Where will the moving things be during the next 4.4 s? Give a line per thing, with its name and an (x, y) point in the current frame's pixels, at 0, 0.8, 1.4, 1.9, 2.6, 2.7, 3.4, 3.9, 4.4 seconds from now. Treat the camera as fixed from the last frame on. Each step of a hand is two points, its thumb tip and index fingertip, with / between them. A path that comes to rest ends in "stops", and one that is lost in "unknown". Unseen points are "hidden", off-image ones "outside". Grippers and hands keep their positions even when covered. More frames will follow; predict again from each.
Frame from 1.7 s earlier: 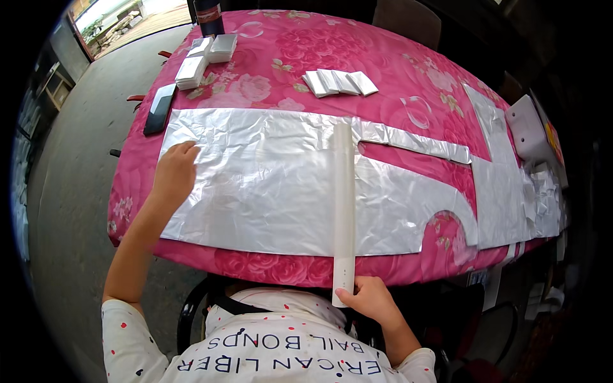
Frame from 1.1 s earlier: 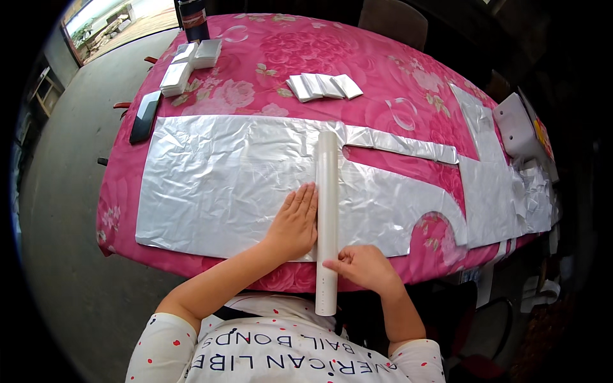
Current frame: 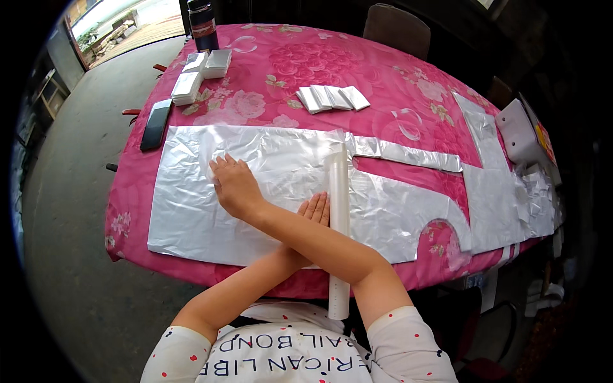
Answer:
white plastic tube: (339, 222) (335, 229) (228, 209) (178, 210) (229, 208) (240, 208) (251, 266) (239, 300) (282, 235)
thin white plastic apron: (273, 194) (257, 197) (201, 196) (176, 193) (229, 182) (242, 180) (262, 241) (349, 196) (295, 212)
left hand: (330, 232)/(326, 201) (302, 140)/(319, 149) (163, 215)/(170, 207) (180, 282)/(161, 263) (218, 303)/(244, 295) (222, 274)/(234, 265) (232, 309)/(242, 306) (217, 333)/(226, 324) (272, 247)/(279, 222)
right hand: (214, 182)/(213, 162) (349, 238)/(346, 215) (209, 269)/(194, 248) (163, 208)/(153, 183) (209, 206)/(215, 183) (211, 220)/(225, 196) (290, 187)/(292, 190) (389, 149)/(391, 154) (327, 153)/(327, 156)

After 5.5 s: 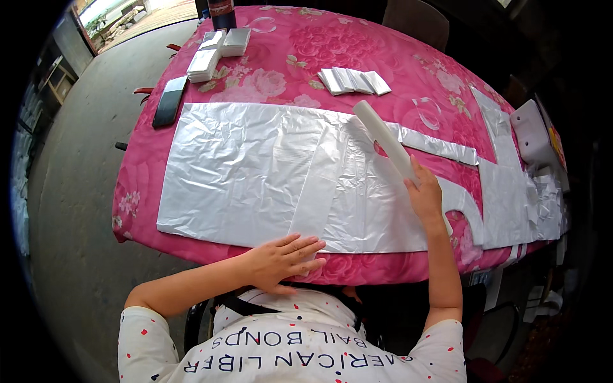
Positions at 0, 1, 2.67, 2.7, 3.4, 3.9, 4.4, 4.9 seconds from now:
white plastic tube: (400, 160) (323, 143) stops
thin white plastic apron: (316, 191) (307, 203) (315, 187) (314, 187) (309, 194) (312, 192) (312, 193) (307, 182)
left hand: (295, 291)/(324, 257) (292, 281)/(311, 270) (300, 216)/(307, 197) (298, 214)/(307, 197) (297, 208)/(287, 181) (304, 207)/(300, 169) (330, 228)/(311, 177) (284, 241)/(280, 208)
right hand: (405, 182)/(409, 156) (330, 231)/(308, 217) (334, 204)/(318, 188) (335, 202)/(318, 187) (321, 200)/(323, 206) (317, 194)/(327, 207) (320, 203)/(329, 205) (286, 199)/(288, 167)

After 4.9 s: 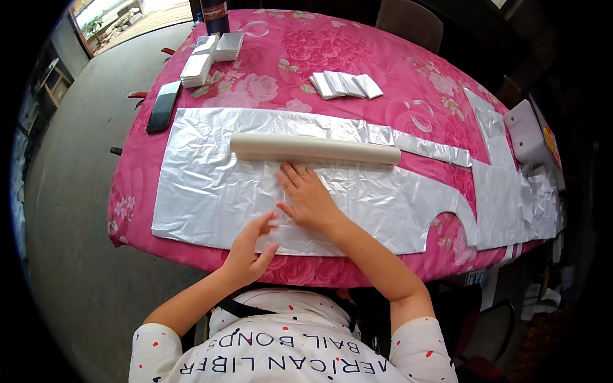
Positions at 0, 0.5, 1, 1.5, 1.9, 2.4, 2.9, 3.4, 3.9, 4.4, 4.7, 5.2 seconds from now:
white plastic tube: (316, 148) (316, 148) (316, 148) (316, 148) (315, 182) (348, 210) (357, 214) (348, 215) stops
thin white plastic apron: (299, 187) (245, 264) (369, 87) stops
thin white plastic apron: (283, 187) (283, 187) (283, 187) (283, 187) (283, 187) (353, 191) (336, 187) (297, 190) (300, 184) (295, 182) stops
left hand: (276, 246)/(272, 213) (240, 294)/(240, 291) (257, 282)/(258, 264) (257, 275)/(259, 259) (309, 244)/(307, 203) (350, 262)/(359, 227) (365, 253)/(370, 217) (218, 195)/(220, 193) (279, 193)/(287, 170) (330, 226)/(334, 195) stops
right hand: (278, 204)/(280, 172) (237, 287)/(236, 275) (381, 89)/(380, 90) (363, 120)/(366, 103) (347, 232)/(348, 207) (446, 206)/(450, 195) (402, 223)/(413, 222) (342, 277)/(364, 267) (343, 283)/(355, 282) (345, 260)/(356, 265) (359, 147)/(351, 161) (455, 122)/(444, 108)

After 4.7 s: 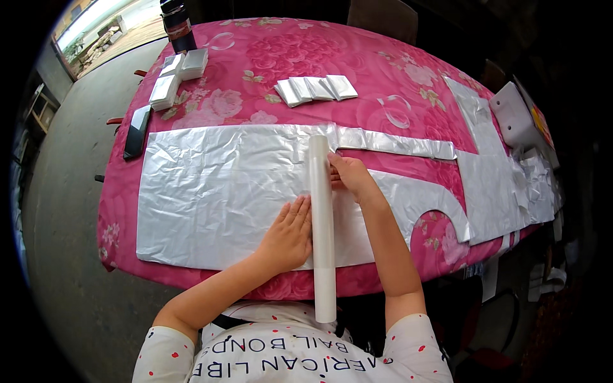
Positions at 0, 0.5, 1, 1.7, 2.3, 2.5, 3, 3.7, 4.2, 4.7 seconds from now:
white plastic tube: (323, 228) (323, 228) (323, 228) (325, 226) (240, 224) (204, 224) (179, 221) (182, 230) (229, 204) (237, 215)
thin white plastic apron: (268, 194) (266, 195) (247, 192) (250, 193) (203, 208) (176, 208) (170, 202) (178, 202) (220, 178) (238, 184)
left hand: (310, 237)/(311, 205) (310, 239)/(312, 206) (316, 234)/(315, 205) (283, 131)/(302, 146) (172, 169)/(196, 174) (132, 235)/(151, 232) (175, 292)/(162, 269) (186, 320)/(193, 285) (228, 311)/(233, 289) (221, 267)/(232, 266)
right hand: (331, 152)/(325, 168) (432, 115)/(420, 101) (179, 199)/(180, 176) (339, 229)/(335, 211) (200, 289)/(184, 268) (196, 248)/(187, 236) (155, 236)/(157, 223) (162, 211)/(183, 177) (195, 200)/(208, 175) (206, 234)/(220, 214)

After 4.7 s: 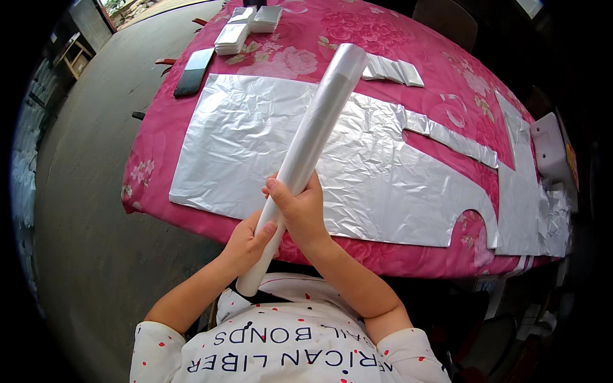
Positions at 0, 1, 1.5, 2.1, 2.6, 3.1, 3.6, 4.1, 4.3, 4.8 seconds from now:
white plastic tube: (298, 170) (270, 244) (265, 268) (320, 192) (318, 197) (383, 163) (338, 203) (347, 119) stops
thin white plastic apron: (314, 136) (289, 222) (398, 177) (335, 177) (339, 173) (331, 186) (326, 183) (326, 187) (326, 191) (328, 198)
left hand: (274, 221)/(280, 224) (244, 281)/(258, 283) (232, 295)/(237, 281) (311, 221)/(324, 197) (320, 278)/(334, 231) (324, 286)/(341, 242) (322, 264)/(341, 244) (312, 268)/(335, 251) (307, 272)/(329, 257) (312, 249)/(323, 201)
right hand: (269, 180)/(284, 165) (334, 162)/(335, 168) (448, 141)/(444, 146) (367, 115)/(366, 120) (381, 112)/(382, 105) (394, 186)/(400, 158) (364, 213)/(350, 193) (363, 154)/(349, 132) (345, 229)/(324, 216) (341, 221)/(331, 208)

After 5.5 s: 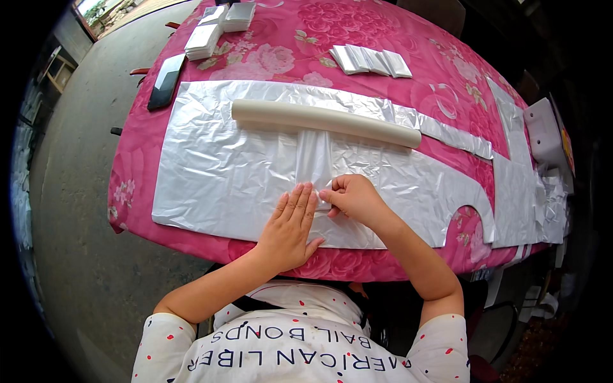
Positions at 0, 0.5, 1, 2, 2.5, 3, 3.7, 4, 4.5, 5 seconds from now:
white plastic tube: (328, 121) (328, 121) (328, 121) (328, 121) (328, 121) (328, 121) (328, 121) (328, 121) (336, 128) (354, 188)
thin white plastic apron: (314, 175) (314, 176) (315, 202) (314, 182) (308, 181) (262, 204) (356, 104) (395, 69) (403, 67) (403, 67)
left hand: (321, 240)/(312, 195) (310, 219)/(312, 183) (301, 240)/(316, 223) (326, 212)/(315, 164) (329, 218)/(311, 162) (238, 272)/(250, 273) (253, 262)/(250, 244) (247, 258)/(248, 242) (275, 241)/(281, 214) (361, 238)/(367, 197)
right hand: (321, 193)/(327, 197) (334, 202)/(320, 174) (334, 220)/(318, 211) (325, 189)/(330, 196) (346, 203)/(354, 195) (239, 226)/(244, 186) (371, 103)/(370, 104) (404, 70)/(408, 69) (380, 151)/(375, 127) (412, 206)/(413, 184)

